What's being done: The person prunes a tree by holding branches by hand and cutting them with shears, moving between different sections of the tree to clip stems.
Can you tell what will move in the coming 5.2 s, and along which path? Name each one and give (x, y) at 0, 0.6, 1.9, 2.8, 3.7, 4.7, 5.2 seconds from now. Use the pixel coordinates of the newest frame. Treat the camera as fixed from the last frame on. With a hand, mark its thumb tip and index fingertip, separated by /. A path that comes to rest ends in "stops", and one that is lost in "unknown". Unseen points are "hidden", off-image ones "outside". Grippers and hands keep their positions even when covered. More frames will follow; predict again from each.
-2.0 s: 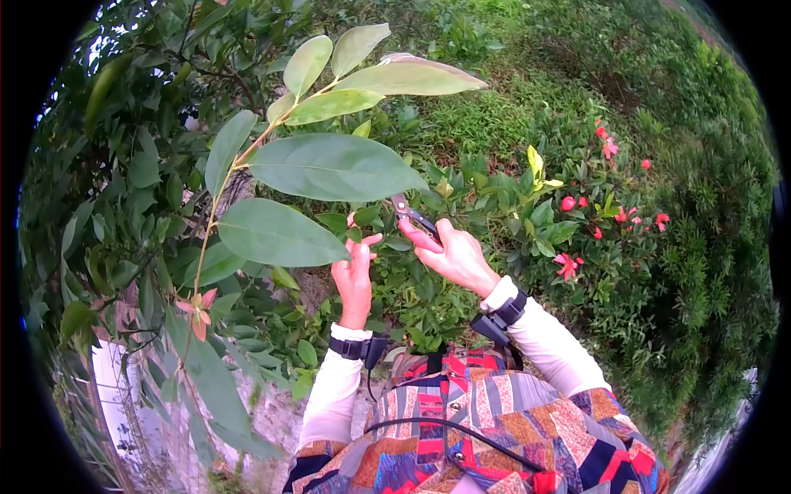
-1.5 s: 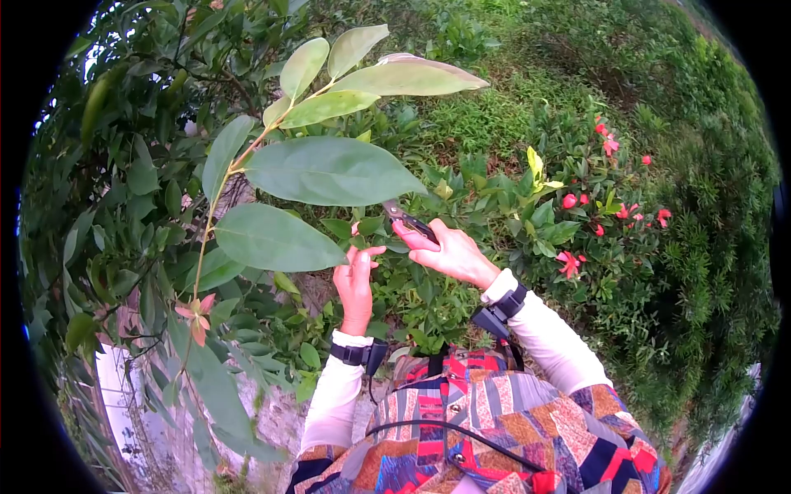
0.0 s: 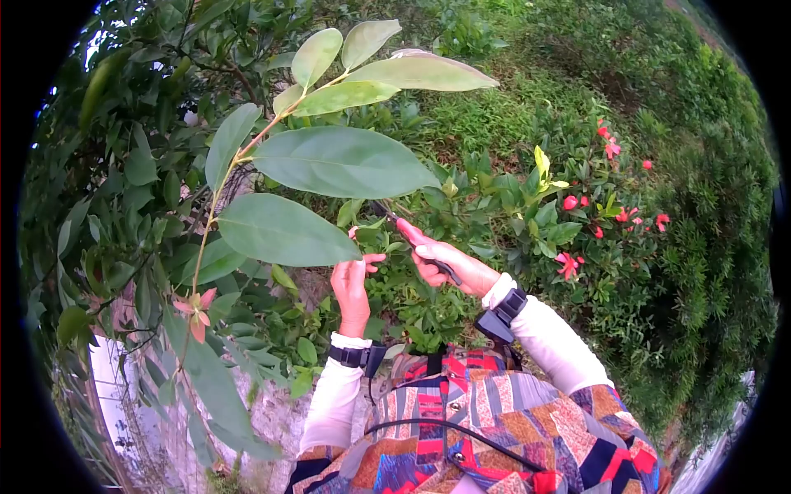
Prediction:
red and black pruning shears: (410, 233) (411, 234) (404, 224) (399, 226) (396, 228) stops
left hand: (357, 256)/(366, 243) (358, 259)/(356, 238) (359, 258)/(359, 239) (349, 259)/(357, 242) (361, 221)/(342, 216) (352, 239)/(351, 243) (357, 240)/(357, 247)
right hand: (419, 246)/(400, 226) (420, 233)/(415, 253) (411, 218)/(409, 245) (410, 222)/(408, 248) (401, 234)/(393, 240) (405, 231)/(409, 253) (404, 231)/(408, 254)

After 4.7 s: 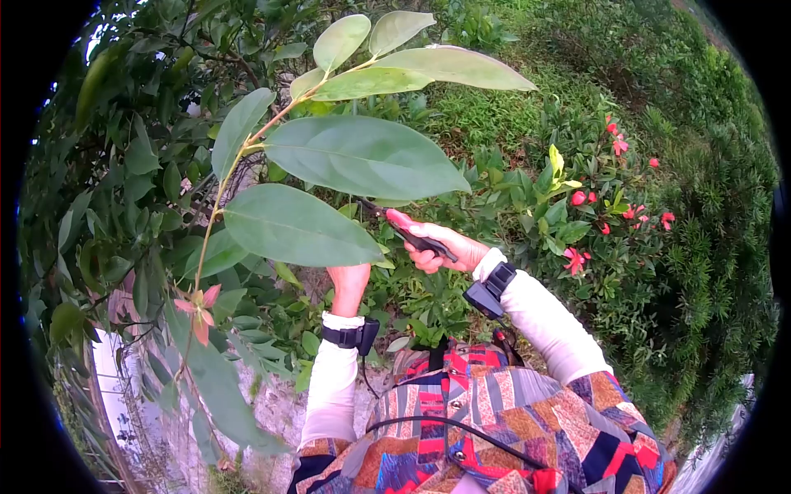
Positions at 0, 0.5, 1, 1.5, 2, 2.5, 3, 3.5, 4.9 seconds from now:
red and black pruning shears: (400, 224) (400, 224) (405, 232) (409, 240) (466, 265) (512, 289) (544, 301) (532, 299) (454, 310)
long leafy branch with a pink flower: (221, 191) (221, 191) (221, 191) (221, 191) (221, 191) (221, 191) (221, 191) (221, 191) (265, 255)
left hand: (358, 230)/(357, 234) (364, 232)/(364, 239) (366, 235)/(365, 244) (364, 232)/(370, 244) (373, 222)/(378, 235) (409, 233)/(390, 200) (494, 261)/(483, 221) (486, 248)/(485, 245) (241, 280)/(256, 241)
right hand: (414, 222)/(417, 246) (413, 223)/(417, 246) (413, 232)/(416, 255) (422, 245)/(429, 260) (482, 278)/(466, 291) (537, 313)/(498, 292) (567, 322)/(532, 299) (553, 318)/(522, 293) (476, 334)/(450, 310)

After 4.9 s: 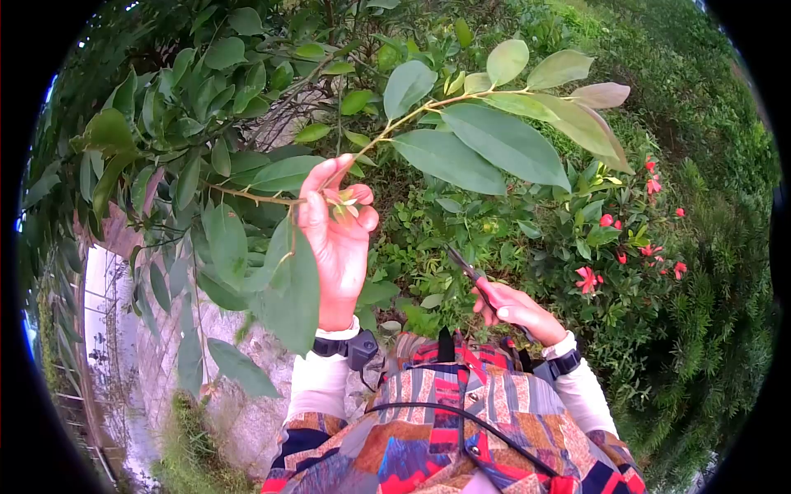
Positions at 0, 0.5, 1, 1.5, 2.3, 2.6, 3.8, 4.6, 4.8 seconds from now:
red and black pruning shears: (482, 284) (455, 305) (347, 341) (273, 336) (243, 294) (243, 295) (308, 342) (343, 351) (318, 341)
long leafy branch with a pink flower: (352, 161) (274, 180) stops
leafy twig with a wilted flower: (201, 340) (201, 340) (201, 340) (218, 342) (244, 329) (246, 327) hidden hidden hidden
left hand: (304, 189)/(329, 157) (302, 250)/(317, 235) (207, 337)/(215, 321) (200, 338)/(228, 321) (244, 335)/(260, 330) (248, 335)/(262, 330) (197, 302)/(200, 291) (262, 301)/(258, 299) (268, 291)/(264, 289)
right hand: (500, 309)/(475, 285) (474, 328)/(456, 302) (362, 365)/(350, 335) (275, 358)/(276, 323) (245, 303)/(258, 305) (248, 304)/(256, 309) (310, 351)/(310, 344) (343, 361)/(343, 345) (315, 349)/(320, 340)

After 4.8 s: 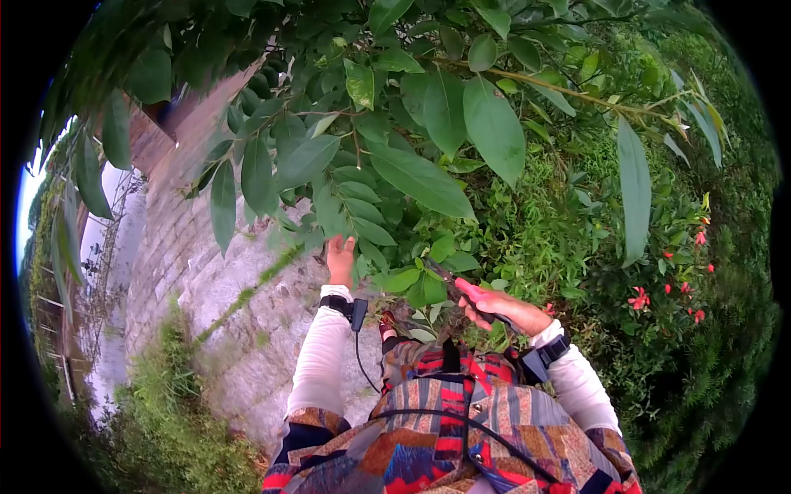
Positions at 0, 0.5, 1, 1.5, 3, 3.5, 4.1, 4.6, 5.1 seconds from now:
red and black pruning shears: (467, 289) (379, 225) (370, 216) (360, 218) (366, 221) (363, 226) (506, 282) (581, 337) (611, 339)
green leafy sprig: (351, 222) (354, 229) (350, 238) (337, 243) (338, 239) (350, 249) (477, 257) hidden hidden
left hand: (349, 233)/(341, 231) (361, 223)/(355, 224) (351, 230)/(355, 230) (338, 232)/(341, 228) (338, 236)/(339, 234) (352, 256)/(358, 255) (448, 266)/(453, 259) (534, 294)/(537, 289) (562, 273)/(567, 267)
right hand: (477, 295)/(455, 291) (387, 228)/(392, 245) (367, 214)/(382, 229) (347, 213)/(361, 226) (355, 212)/(365, 222) (368, 221)/(367, 237) (520, 285)/(495, 293) (593, 346)/(568, 344) (622, 348)/(597, 344)

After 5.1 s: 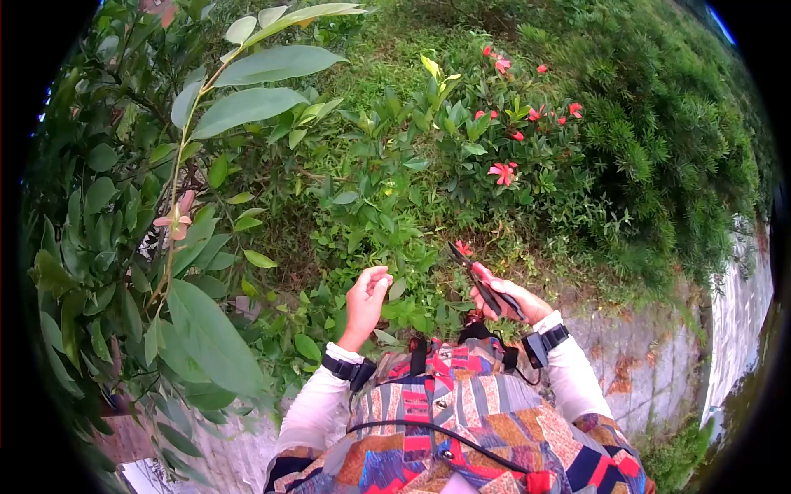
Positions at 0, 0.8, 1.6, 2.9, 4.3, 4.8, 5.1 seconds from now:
red and black pruning shears: (480, 277) (521, 175) (360, 121) (318, 108) (309, 63) (298, 56) (293, 55)
citrus branch with yellow-green tip: (398, 123) (432, 93) (287, 128) (269, 266) (388, 157) (322, 41) (322, 41)
left hand: (384, 277)/(385, 266) (422, 141)/(417, 136) (253, 174)/(262, 170) (298, 237)/(293, 257) (423, 122)/(421, 132) (328, 72)/(327, 77) (317, 58)/(312, 68)
right hand: (496, 274)/(474, 289) (535, 168)/(512, 172) (368, 114)/(359, 134) (340, 82)/(328, 89) (310, 56)/(313, 66) (301, 49)/(304, 59) (295, 48)/(299, 59)

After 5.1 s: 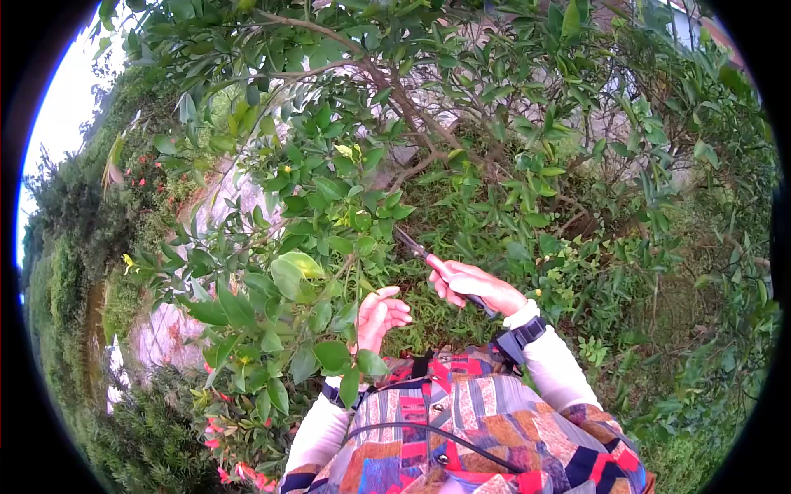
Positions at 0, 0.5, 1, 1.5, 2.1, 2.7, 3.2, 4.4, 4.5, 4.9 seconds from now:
red and black pruning shears: (436, 264) (442, 254) (423, 244) (414, 249) (403, 249) (403, 252) (408, 256) (406, 256) stops
left hand: (382, 303)/(397, 289) (396, 279)/(388, 259) (390, 252)/(368, 223) (388, 276)/(374, 251) (382, 285)/(366, 260) (380, 287)/(365, 265) (378, 290)/(368, 269) stops
right hand: (450, 276)/(433, 276) (459, 253)/(438, 273) (440, 235)/(409, 233) (435, 237)/(404, 244) (428, 240)/(405, 267) (426, 245)/(399, 262) (433, 247)/(408, 274) (423, 250)/(414, 272) stops

